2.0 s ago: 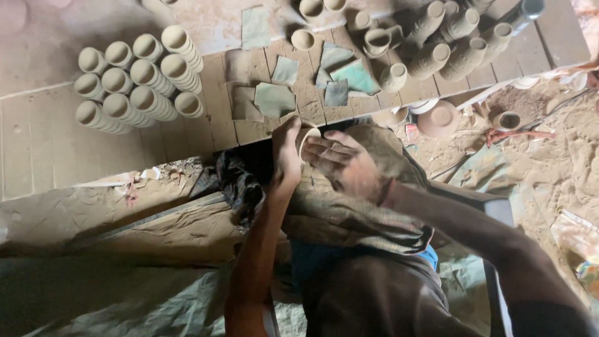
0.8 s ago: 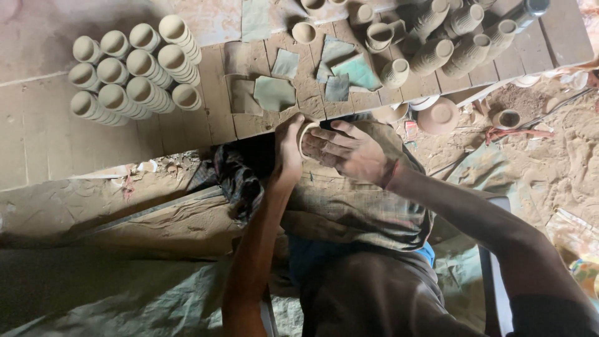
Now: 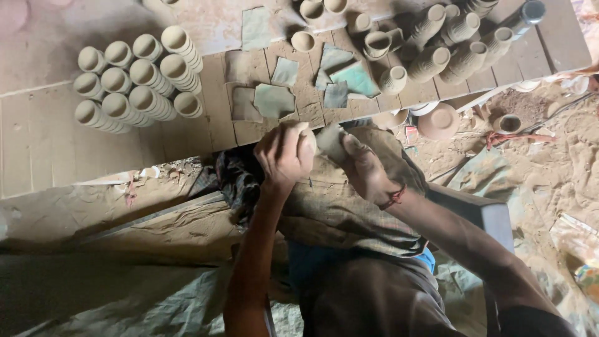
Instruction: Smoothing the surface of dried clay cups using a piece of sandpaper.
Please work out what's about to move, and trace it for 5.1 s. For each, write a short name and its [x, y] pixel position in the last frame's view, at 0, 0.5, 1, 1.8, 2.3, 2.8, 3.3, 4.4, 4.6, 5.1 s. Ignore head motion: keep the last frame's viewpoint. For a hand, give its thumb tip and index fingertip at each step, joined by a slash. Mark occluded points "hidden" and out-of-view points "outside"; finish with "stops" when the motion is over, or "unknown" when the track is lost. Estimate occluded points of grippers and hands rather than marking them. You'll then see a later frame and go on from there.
small dried clay cup: [305, 143] [284, 143] [297, 153] [296, 151] [292, 149] [301, 156] [299, 151] [287, 148] [293, 152] [304, 150]
small grey-green sandpaper piece: [330, 141] [349, 124] hidden hidden hidden hidden hidden hidden hidden [325, 156]
left hand: [306, 129]/[309, 126] [265, 122]/[284, 120] [285, 128]/[300, 135] [285, 127]/[299, 134] [277, 127]/[292, 127] [293, 130]/[306, 138] [286, 128]/[302, 135] [271, 126]/[287, 129] [278, 129]/[296, 134] [296, 142]/[305, 135]
right hand: [345, 138]/[329, 133] [355, 138]/[346, 139] [306, 175]/[288, 161] [306, 175]/[290, 163] [326, 155]/[314, 141] [324, 174]/[296, 164] [312, 177]/[295, 157] [323, 158]/[309, 142] [314, 167]/[293, 158] [311, 163]/[312, 167]

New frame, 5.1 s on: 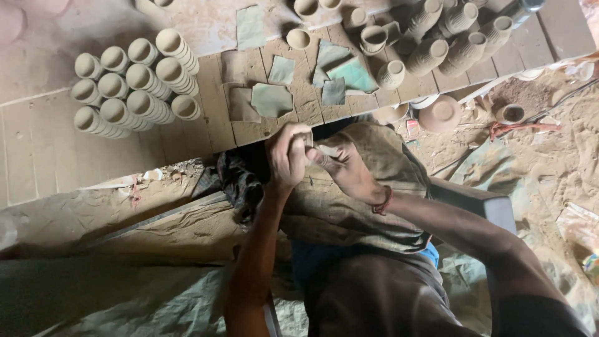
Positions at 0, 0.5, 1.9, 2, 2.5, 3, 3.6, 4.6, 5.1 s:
small dried clay cup: [303, 144] [308, 155] [292, 148] [295, 151] [298, 146] [300, 148] [309, 155] [325, 133] [272, 134]
small grey-green sandpaper piece: [327, 150] [329, 160] [297, 152] [299, 158] hidden hidden [325, 155] [376, 137] [356, 149]
left hand: [295, 137]/[305, 129] [307, 136]/[308, 132] [281, 124]/[298, 129] [285, 125]/[302, 132] [290, 129]/[301, 131] [287, 127]/[299, 130] [302, 130]/[302, 133] [290, 136]/[301, 115] [257, 143]/[259, 137]
right hand: [312, 157]/[314, 161] [323, 165]/[320, 157] [321, 149]/[305, 144] [315, 160]/[299, 152] [306, 172]/[299, 162] [303, 166]/[298, 157] [335, 136]/[323, 131] [379, 142]/[372, 142] [371, 166]/[366, 162]

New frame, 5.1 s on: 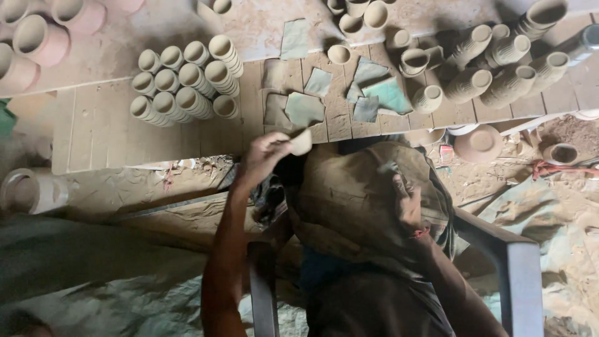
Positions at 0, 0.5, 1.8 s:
small dried clay cup: [299, 143] [219, 104] [235, 107]
small grey-green sandpaper piece: [388, 168] [388, 176] [376, 186]
left hand: [288, 148]/[291, 143] [229, 115]/[226, 112] [352, 64]/[352, 68]
right hand: [401, 189]/[397, 183] [402, 203]/[396, 188] [381, 196]/[376, 188]

